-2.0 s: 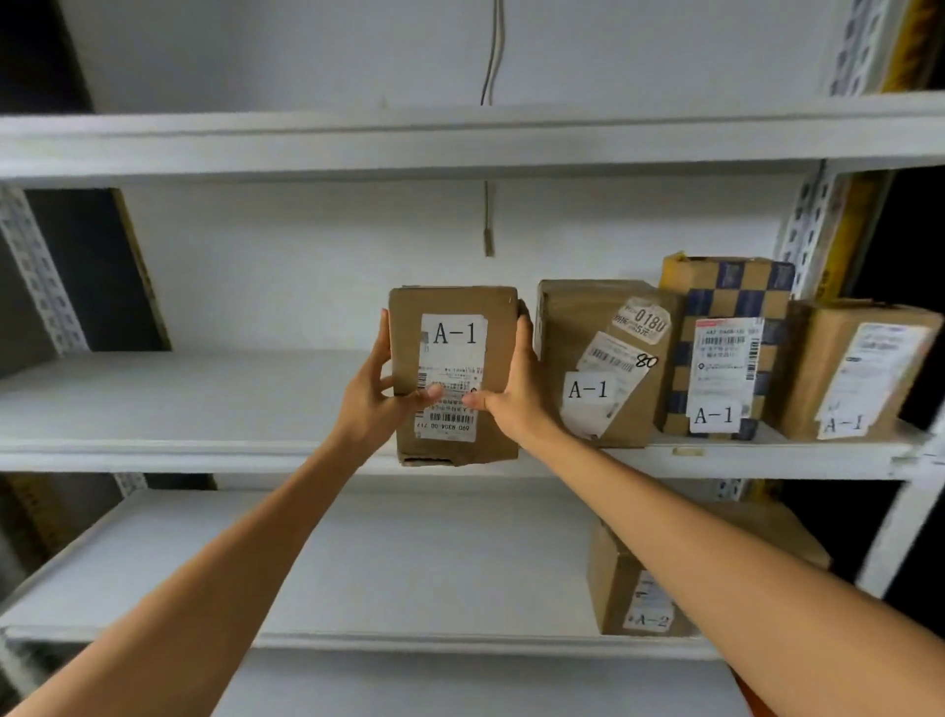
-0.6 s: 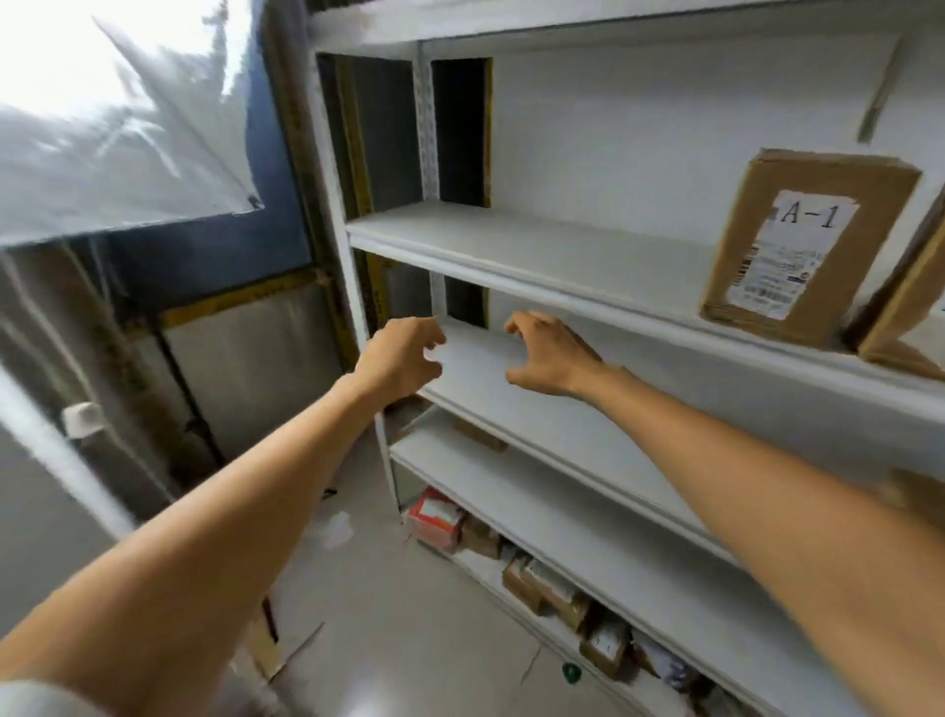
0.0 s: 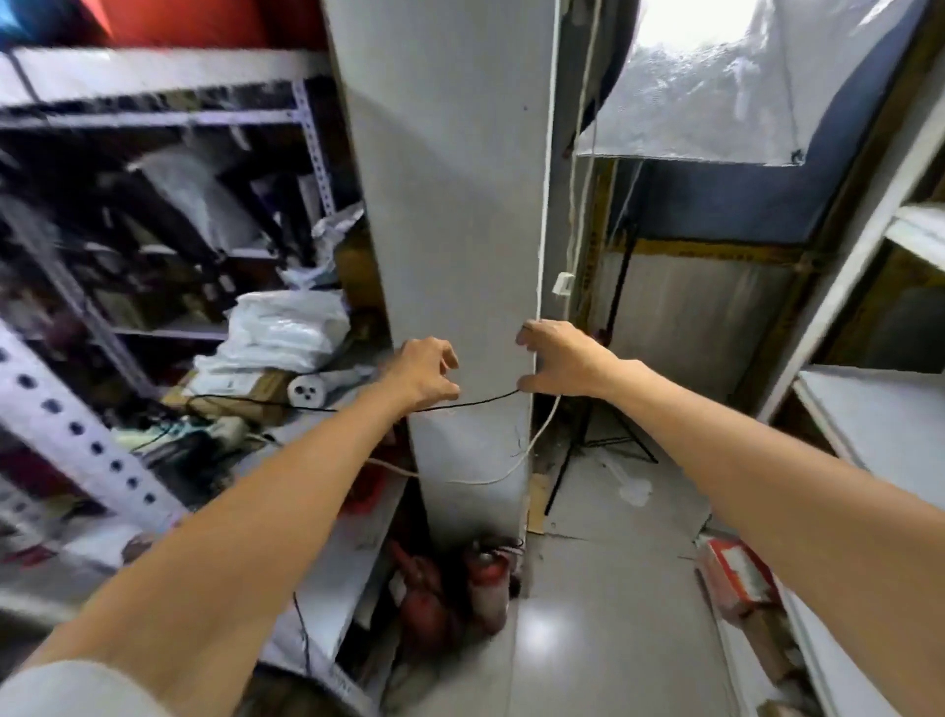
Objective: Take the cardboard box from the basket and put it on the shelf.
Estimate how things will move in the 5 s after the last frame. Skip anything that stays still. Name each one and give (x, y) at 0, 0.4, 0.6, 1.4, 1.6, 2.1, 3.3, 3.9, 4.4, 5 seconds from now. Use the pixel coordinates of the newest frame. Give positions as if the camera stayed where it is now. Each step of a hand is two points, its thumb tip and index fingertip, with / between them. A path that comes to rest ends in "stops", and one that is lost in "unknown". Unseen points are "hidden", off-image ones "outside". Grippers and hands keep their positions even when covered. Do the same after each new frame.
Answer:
left hand: (459, 392)/(456, 370) (149, 624)/(137, 597) outside outside outside outside outside outside outside outside
right hand: (516, 381)/(520, 341) (253, 559)/(247, 506) (82, 689)/(62, 633) outside outside outside outside outside outside outside

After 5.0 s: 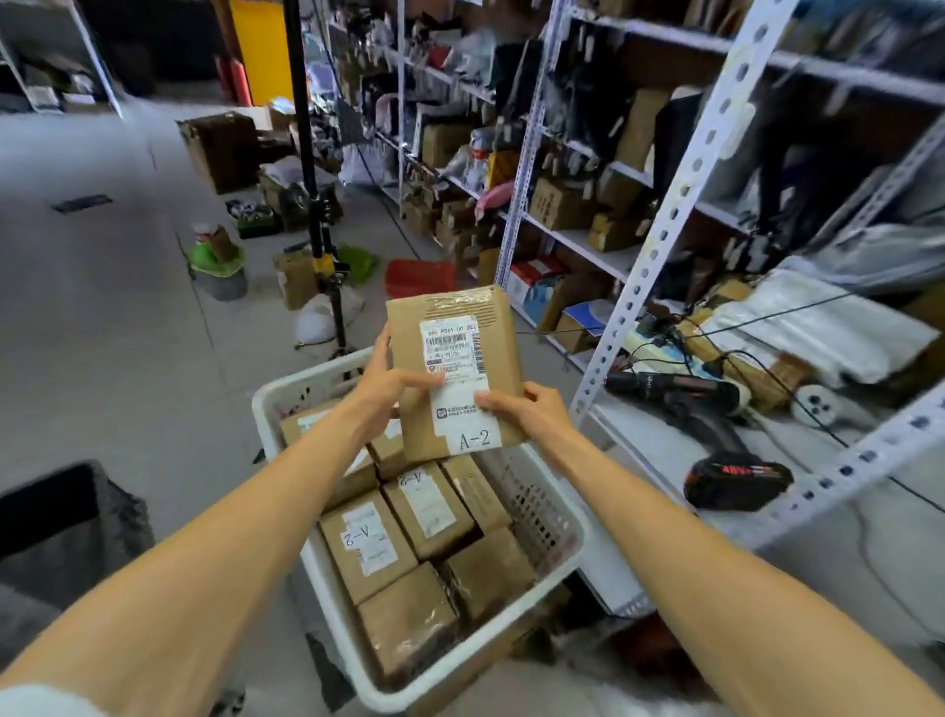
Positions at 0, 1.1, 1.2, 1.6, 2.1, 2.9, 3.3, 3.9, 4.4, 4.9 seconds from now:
cardboard box with printed A-2 label: (455, 373) outside outside outside hidden hidden hidden hidden hidden hidden
left hand: (444, 382)/(406, 329) outside/(763, 648) outside/(855, 703) outside unknown
right hand: (475, 402)/(495, 394) outside outside unknown

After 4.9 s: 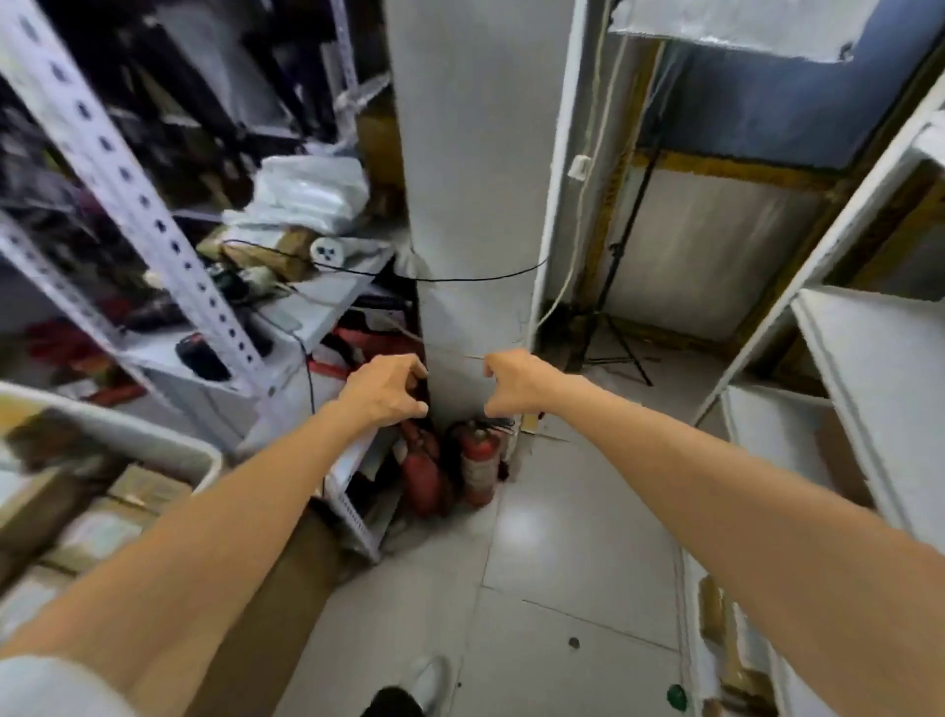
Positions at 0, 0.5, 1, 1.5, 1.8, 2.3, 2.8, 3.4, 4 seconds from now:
cardboard box with tilted A-2 sticker: (79, 638) (79, 638) (79, 638) (79, 638) (79, 638) (46, 661) (49, 640) (46, 659) outside
left hand: (427, 407)/(422, 375) (84, 642)/(53, 611) outside outside outside (4, 657)/outside outside (9, 657)/(6, 640) outside
right hand: (492, 407)/(500, 382) (142, 574)/(126, 539) outside (9, 542)/outside (7, 576)/outside (106, 635)/(41, 632) (25, 633)/outside (121, 634)/(51, 634) outside

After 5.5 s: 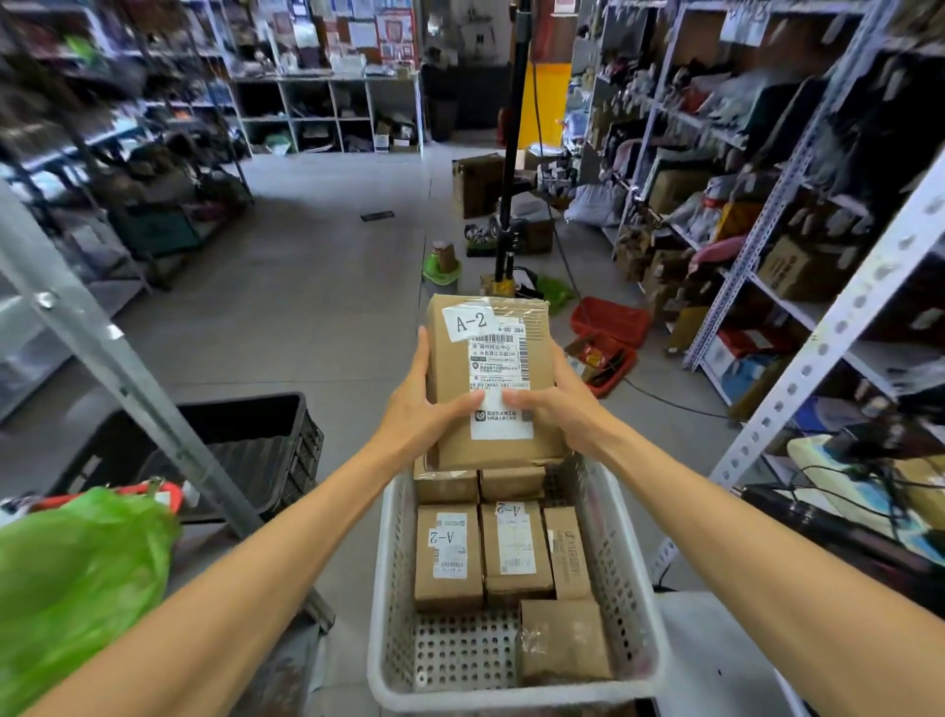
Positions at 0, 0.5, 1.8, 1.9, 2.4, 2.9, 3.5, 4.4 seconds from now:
cardboard box with tilted A-2 sticker: (493, 381) (507, 447) hidden hidden hidden hidden hidden hidden
left hand: (488, 389)/(421, 324) (506, 483)/(447, 354) unknown
right hand: (504, 406)/(524, 341) (497, 491)/(594, 386) unknown

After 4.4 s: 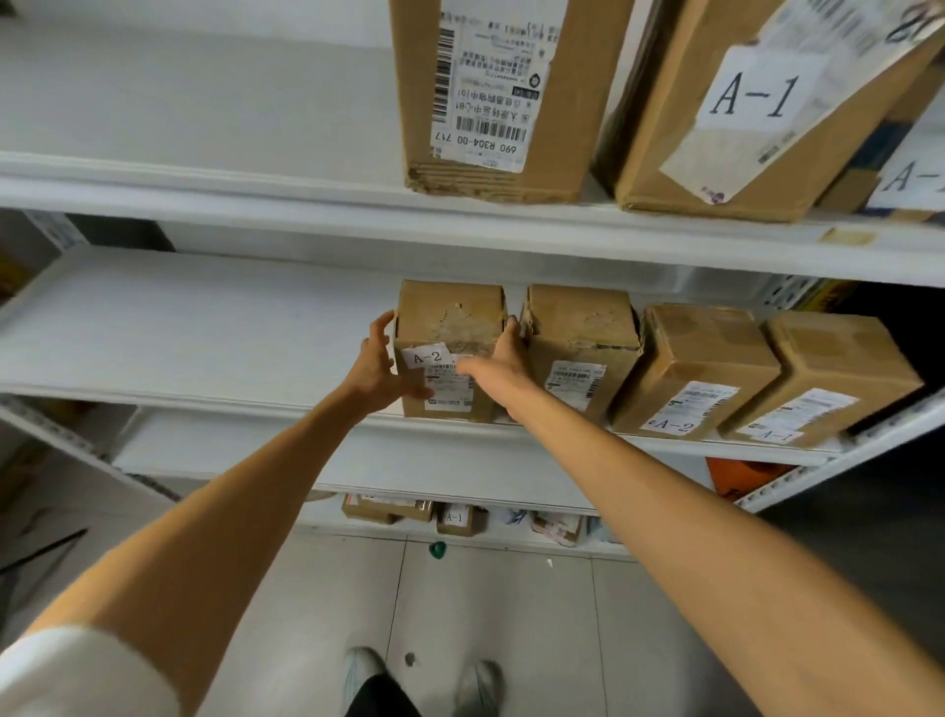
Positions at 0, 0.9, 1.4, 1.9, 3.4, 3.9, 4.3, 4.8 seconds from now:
left hand: (432, 395)/(398, 317) outside unknown
right hand: (457, 368)/(517, 317) outside unknown

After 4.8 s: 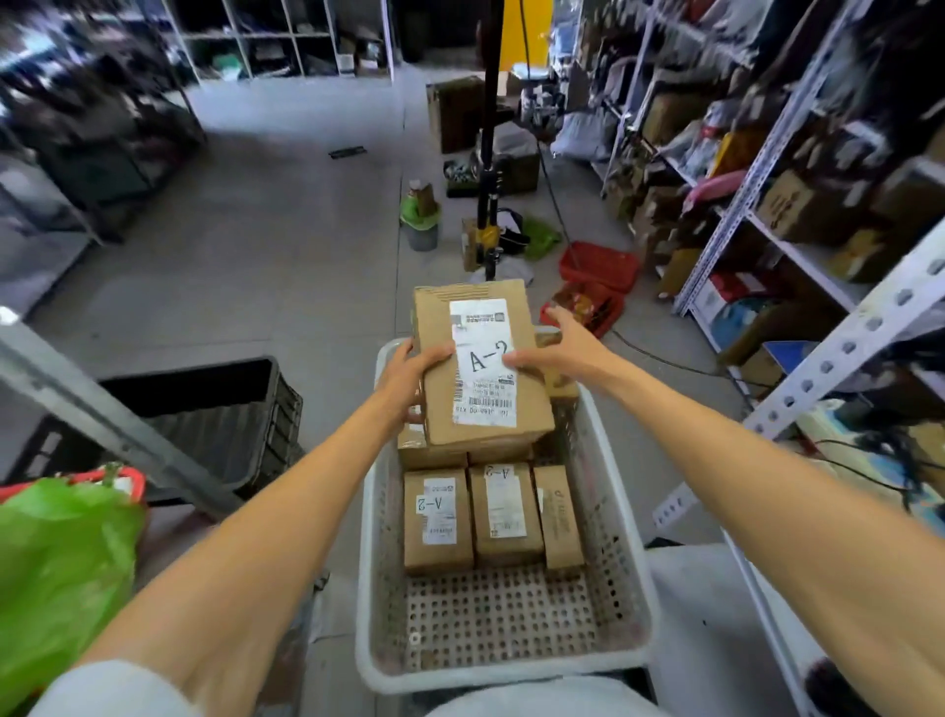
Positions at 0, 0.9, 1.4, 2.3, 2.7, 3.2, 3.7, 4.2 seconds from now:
cardboard box with large handwritten A-2: (481, 364) (500, 504) outside hidden hidden hidden hidden hidden
left hand: (458, 349)/(438, 339) (486, 532)/(451, 424) outside/(582, 649) unknown
right hand: (504, 354)/(542, 307) (504, 527)/(541, 455) outside unknown

